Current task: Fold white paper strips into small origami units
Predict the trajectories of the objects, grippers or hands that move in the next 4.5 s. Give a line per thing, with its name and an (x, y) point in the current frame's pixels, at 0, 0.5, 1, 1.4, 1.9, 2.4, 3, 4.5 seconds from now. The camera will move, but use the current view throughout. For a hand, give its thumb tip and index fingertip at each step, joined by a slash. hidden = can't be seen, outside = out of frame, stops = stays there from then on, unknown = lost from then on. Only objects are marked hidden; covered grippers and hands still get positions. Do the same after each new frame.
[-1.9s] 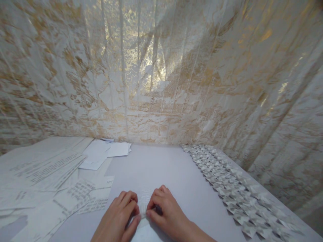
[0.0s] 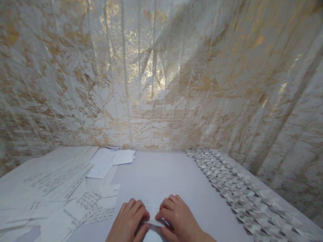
small white folded paper: (153, 222) (154, 222) (154, 218) (153, 217) (153, 214) (156, 217) (155, 219) (155, 211)
right hand: (155, 231)/(156, 223) (159, 226)/(156, 223) (155, 216)/(160, 216) (155, 215)/(160, 214) (152, 218)/(159, 211) (164, 217)/(158, 214) (159, 220)/(155, 217) (155, 219)/(154, 212)

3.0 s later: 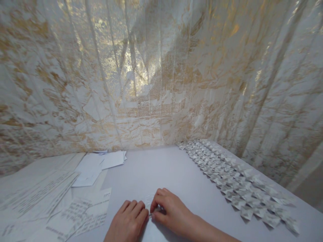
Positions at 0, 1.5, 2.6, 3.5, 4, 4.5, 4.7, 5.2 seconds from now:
small white folded paper: (150, 216) (150, 209) (153, 200) (159, 204) (158, 202) (158, 209) (156, 208) (156, 205)
left hand: (140, 214)/(145, 218) (147, 207)/(148, 209) (153, 205)/(154, 196) (155, 204)/(154, 212) (154, 202)/(157, 208) (162, 213)/(157, 208) (155, 208)/(153, 204) (151, 200)/(152, 209)
right hand: (154, 216)/(150, 214) (150, 216)/(149, 209) (157, 204)/(151, 200) (163, 206)/(154, 205) (162, 206)/(152, 204) (164, 211)/(151, 211) (162, 210)/(147, 211) (157, 205)/(147, 204)

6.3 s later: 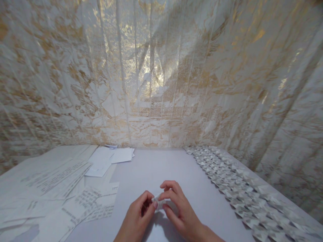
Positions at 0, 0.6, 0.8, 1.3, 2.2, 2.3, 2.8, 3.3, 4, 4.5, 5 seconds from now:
small white folded paper: (156, 202) (157, 201) (158, 202) (161, 206) (159, 206) (158, 206) (160, 204) (160, 204) (160, 196) (159, 195) (158, 200)
left hand: (159, 201)/(154, 210) (159, 201)/(155, 209) (160, 202)/(156, 209) (161, 203)/(160, 204) (159, 206)/(158, 210) (161, 206)/(159, 207) (161, 202)/(160, 216) (160, 202)/(159, 215) (158, 198)/(160, 198) (155, 196)/(155, 196) (158, 202)/(155, 202)
right hand: (165, 207)/(158, 203) (163, 208)/(158, 212) (162, 207)/(159, 209) (169, 207)/(161, 212) (160, 205)/(159, 207) (159, 202)/(161, 208) (160, 200)/(165, 205) (160, 201)/(161, 205) (162, 196)/(160, 200) (162, 202)/(159, 196) (159, 202)/(159, 204)

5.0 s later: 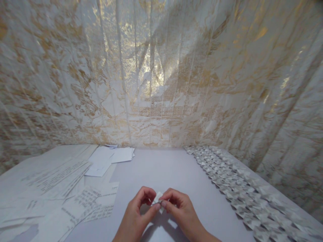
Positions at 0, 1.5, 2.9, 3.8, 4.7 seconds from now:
small white folded paper: (158, 200) (160, 204) (158, 204) (162, 211) (157, 201)
left hand: (158, 202)/(155, 202) (158, 202)/(157, 209) (159, 200)/(153, 212) (163, 202)/(159, 212) (159, 195)/(158, 205)

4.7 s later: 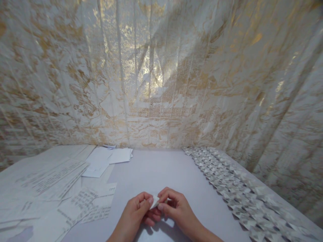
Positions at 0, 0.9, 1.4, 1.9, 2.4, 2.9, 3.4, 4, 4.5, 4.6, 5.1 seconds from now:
small white folded paper: (155, 202) (157, 201) (157, 203) (154, 205) (156, 205) (158, 203) (155, 205) (157, 202) (156, 208) (156, 209) (163, 199)
left hand: (157, 196)/(155, 206) (160, 200)/(155, 207) (160, 200)/(157, 213) (156, 199)/(153, 211) (159, 201)/(155, 211) (158, 202)/(156, 205) (158, 206)/(152, 205) (155, 202)/(154, 205) (155, 201)/(151, 203) (156, 202)/(150, 204) (160, 207)/(160, 214)
right hand: (158, 205)/(160, 209) (159, 199)/(157, 198) (159, 202)/(157, 200) (157, 206)/(156, 208) (154, 210)/(154, 201) (158, 200)/(155, 200) (154, 206)/(156, 206) (156, 205)/(158, 202) (156, 205)/(158, 198) (156, 206)/(158, 198) (162, 202)/(164, 204)

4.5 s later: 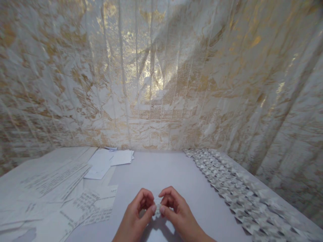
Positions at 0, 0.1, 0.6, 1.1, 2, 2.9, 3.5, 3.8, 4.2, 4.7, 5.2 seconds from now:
small white folded paper: (157, 211) (157, 212) (164, 202) (156, 209) (158, 211) (158, 206) (157, 206) (158, 209) (156, 202) (158, 203) (154, 207)
left hand: (156, 203)/(152, 206) (157, 205)/(152, 207) (162, 209)/(161, 217) (157, 200)/(155, 216) (161, 207)/(152, 221) (159, 207)/(156, 208) (157, 208)/(154, 208) (158, 209)/(157, 210) (153, 198)/(152, 203) (158, 210)/(157, 199) (158, 208)/(157, 212)
right hand: (157, 208)/(159, 200) (157, 209)/(159, 200) (163, 205)/(165, 206) (157, 215)/(155, 210) (160, 209)/(156, 204) (161, 206)/(160, 205) (161, 208)/(157, 205) (160, 208)/(158, 207) (160, 202)/(161, 205) (163, 205)/(163, 206) (160, 210)/(158, 212)

